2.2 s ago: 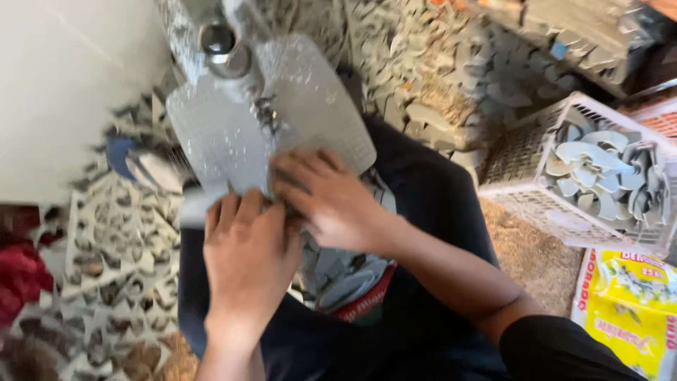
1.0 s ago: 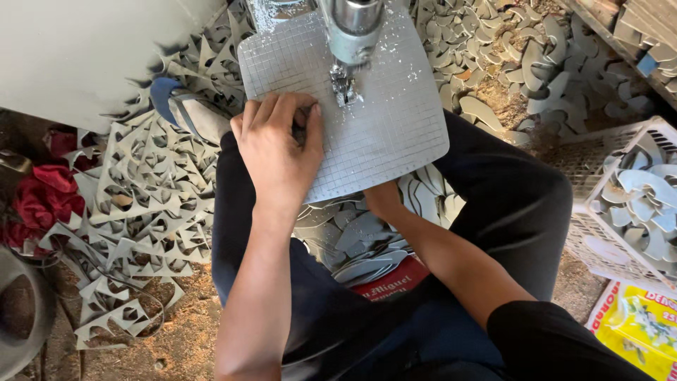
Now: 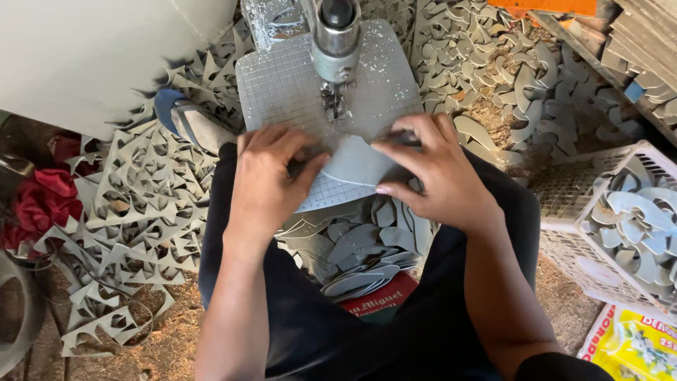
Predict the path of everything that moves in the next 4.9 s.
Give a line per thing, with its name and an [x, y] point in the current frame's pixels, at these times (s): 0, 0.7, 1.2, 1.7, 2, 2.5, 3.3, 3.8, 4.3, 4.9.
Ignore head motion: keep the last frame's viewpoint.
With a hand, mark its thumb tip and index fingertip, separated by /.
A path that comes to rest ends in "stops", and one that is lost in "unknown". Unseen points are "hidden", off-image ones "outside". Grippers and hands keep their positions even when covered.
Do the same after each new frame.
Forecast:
curved gray cardboard piece: [358, 162] [347, 143] [346, 143] [346, 140] [346, 139] [346, 138] [340, 135] [338, 131] [338, 127] [336, 122]
left hand: [323, 160]/[312, 147] [342, 171]/[315, 129] [341, 167]/[314, 126] [341, 168]/[312, 131] [342, 165]/[312, 130] [338, 164]/[311, 130] [326, 151]/[314, 108] [322, 146]/[311, 95] [320, 140]/[310, 88] [315, 135]/[298, 88]
right hand: [378, 193]/[376, 148] [372, 171]/[371, 136] [372, 168]/[372, 134] [371, 170]/[369, 134] [372, 168]/[369, 131] [371, 164]/[368, 129] [358, 164]/[367, 129] [353, 160]/[363, 124] [349, 156]/[364, 121] [339, 151]/[360, 119]

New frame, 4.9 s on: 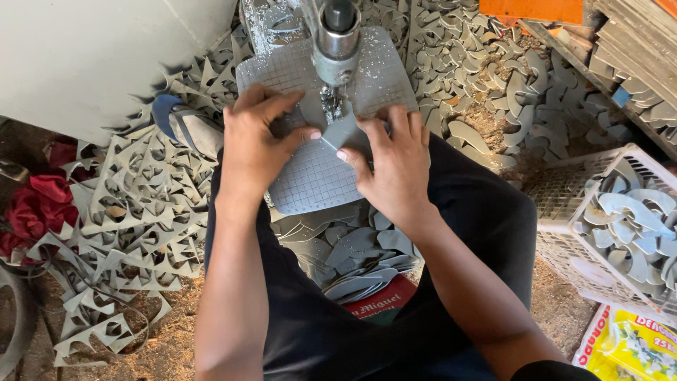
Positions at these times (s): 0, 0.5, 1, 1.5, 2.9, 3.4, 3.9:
left hand: [316, 138]/[299, 92] [325, 141]/[306, 104] [318, 134]/[304, 97] [323, 130]/[307, 91] [318, 113]/[313, 76] [338, 156]/[313, 105] [355, 174]/[315, 107]
right hand: [339, 153]/[360, 123] [336, 150]/[367, 121] [326, 142]/[360, 121] [324, 147]/[361, 119] [333, 165]/[354, 147] [340, 182]/[353, 147] [369, 137]/[365, 102]

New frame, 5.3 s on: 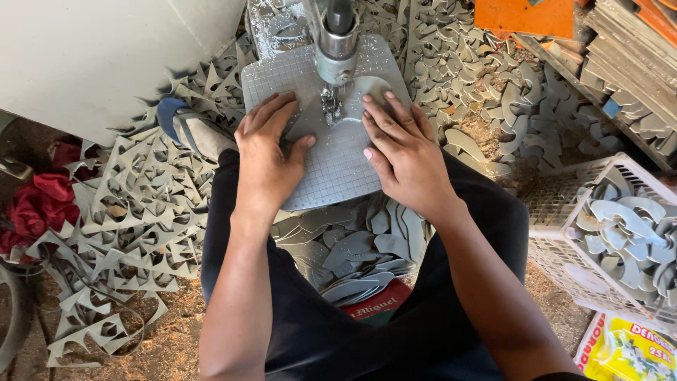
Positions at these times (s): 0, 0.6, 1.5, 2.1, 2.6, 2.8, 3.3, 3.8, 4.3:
curved gray cardboard piece: [322, 112] [317, 104] [300, 70] [219, 97] [522, 113] hidden hidden hidden hidden
curved gray cardboard piece: hidden hidden hidden hidden hidden hidden hidden [330, 217] [367, 166]
left hand: [310, 143]/[297, 102] [302, 130]/[292, 101] [299, 100]/[274, 87] [196, 146]/[196, 135] [340, 159]/[327, 136] [312, 137]/[300, 122] [310, 132]/[297, 134] [315, 134]/[302, 135] [330, 158]/[313, 147]
right hand: [369, 150]/[366, 120] [366, 156]/[363, 128] [373, 162]/[378, 127] [398, 188]/[392, 164] [541, 151]/[540, 153] [571, 165]/[571, 166] [338, 228]/[333, 207] [345, 220]/[350, 219] [405, 157]/[407, 151]

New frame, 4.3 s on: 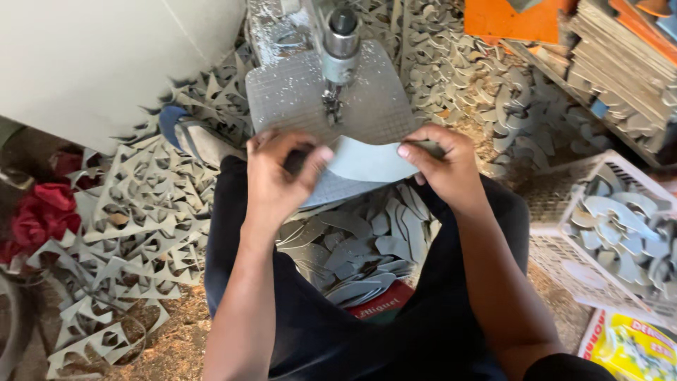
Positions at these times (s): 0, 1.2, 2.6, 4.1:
curved gray cardboard piece: [367, 161] [350, 147] [349, 141] [347, 134]
left hand: [332, 153]/[315, 143] [337, 168]/[319, 139] [331, 154]/[317, 126] [322, 138]/[313, 101]
right hand: [403, 152]/[405, 147] [372, 172]/[376, 136] [360, 161]/[377, 132] [347, 155]/[375, 134]

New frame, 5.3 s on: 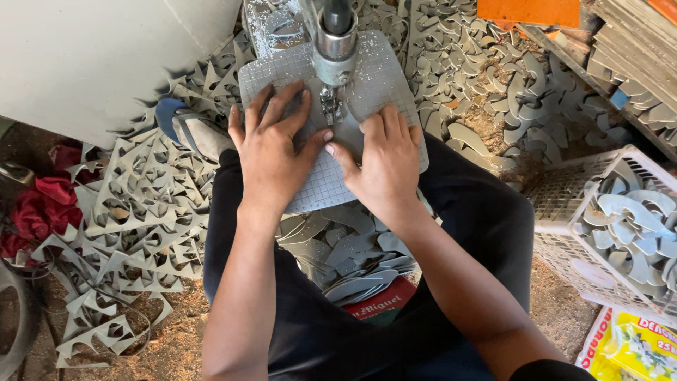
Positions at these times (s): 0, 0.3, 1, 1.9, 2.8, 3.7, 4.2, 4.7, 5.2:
curved gray cardboard piece: [338, 127] [339, 128] [339, 137] [335, 134] [335, 133] [325, 126] [321, 115] [317, 109] [312, 103]
left hand: [329, 139]/[308, 98] [326, 137]/[308, 94] [323, 135]/[308, 87] [319, 121]/[307, 81] [340, 166]/[314, 117] [323, 154]/[302, 100] [305, 146]/[298, 98] [302, 135]/[289, 99] [298, 124]/[286, 99]
right hand: [329, 149]/[364, 134] [327, 147]/[361, 133] [362, 184]/[363, 151] [343, 188]/[352, 129] [327, 182]/[363, 86] [346, 171]/[357, 111] [348, 170]/[356, 119] [350, 167]/[356, 122] [350, 166]/[353, 124]

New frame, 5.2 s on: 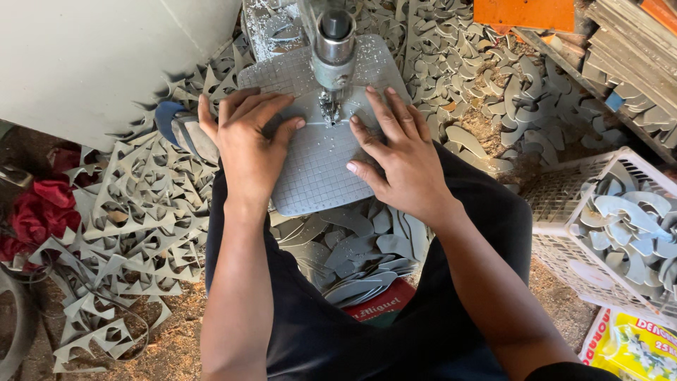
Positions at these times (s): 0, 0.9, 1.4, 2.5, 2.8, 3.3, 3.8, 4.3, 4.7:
curved gray cardboard piece: [315, 104] [285, 85] [310, 143] hidden hidden hidden hidden hidden hidden
curved gray cardboard piece: hidden hidden hidden [337, 222] [348, 240] [382, 162] [363, 164] [350, 157] [351, 148]
left hand: [301, 124]/[289, 100] [292, 141]/[285, 132] [330, 207]/[344, 189] [306, 144]/[309, 135] [307, 142]/[308, 133] [347, 182]/[331, 151] [307, 142]/[300, 134] [328, 174]/[318, 151] [324, 172]/[312, 158]
right hand: [352, 167]/[356, 125] [436, 99]/[441, 80] [351, 216]/[344, 190] [344, 231]/[348, 212] [368, 247]/[370, 239] [398, 176]/[393, 166] [400, 186]/[394, 174] [369, 172]/[373, 149] [371, 163]/[385, 135]

